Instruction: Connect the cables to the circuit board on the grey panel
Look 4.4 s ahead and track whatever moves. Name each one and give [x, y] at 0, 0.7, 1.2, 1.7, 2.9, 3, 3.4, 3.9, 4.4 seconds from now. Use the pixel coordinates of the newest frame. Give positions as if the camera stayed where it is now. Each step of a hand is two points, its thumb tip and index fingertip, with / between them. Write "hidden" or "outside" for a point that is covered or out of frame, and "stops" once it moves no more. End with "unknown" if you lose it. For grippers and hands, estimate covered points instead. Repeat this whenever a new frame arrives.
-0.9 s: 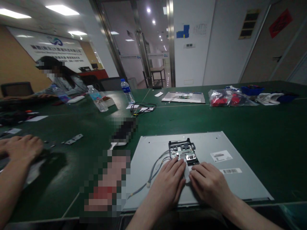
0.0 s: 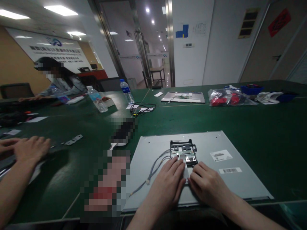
flat grey ribbon cable: [186, 170] [186, 170] [186, 168] [184, 163] stops
right hand: [191, 177]/[192, 183] [192, 176]/[193, 183] [191, 178]/[187, 177] [187, 183]/[182, 175] stops

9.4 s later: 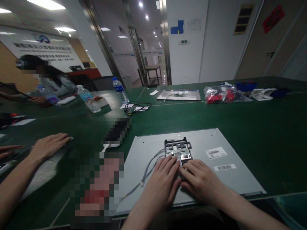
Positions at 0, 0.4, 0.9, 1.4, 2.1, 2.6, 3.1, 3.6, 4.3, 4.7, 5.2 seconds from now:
right hand: [181, 182]/[178, 170] [181, 185]/[177, 170] [180, 186]/[175, 172] [181, 186]/[176, 174] stops

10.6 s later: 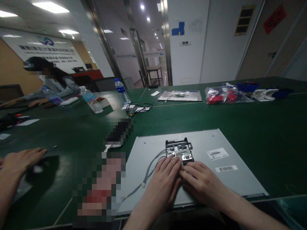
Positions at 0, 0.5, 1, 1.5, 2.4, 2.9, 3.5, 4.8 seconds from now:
grey cable with white plug: [149, 167] [149, 167] [149, 167] [149, 167] [149, 167] [149, 167] [149, 167] [160, 154]
left hand: [179, 178]/[184, 161] [179, 179]/[184, 162] [179, 179]/[184, 163] [179, 178]/[183, 164] [178, 178]/[183, 163] [176, 176]/[183, 162] [172, 178]/[182, 163] [161, 166]/[165, 159]

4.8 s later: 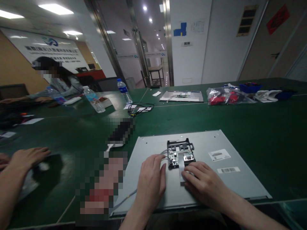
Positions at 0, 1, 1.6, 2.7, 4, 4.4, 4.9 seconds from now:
left hand: [163, 165]/[167, 159] [159, 168]/[163, 169] [161, 164]/[163, 161] [162, 169]/[171, 161] [161, 167]/[171, 160] [162, 167]/[172, 160] [162, 164]/[168, 159]

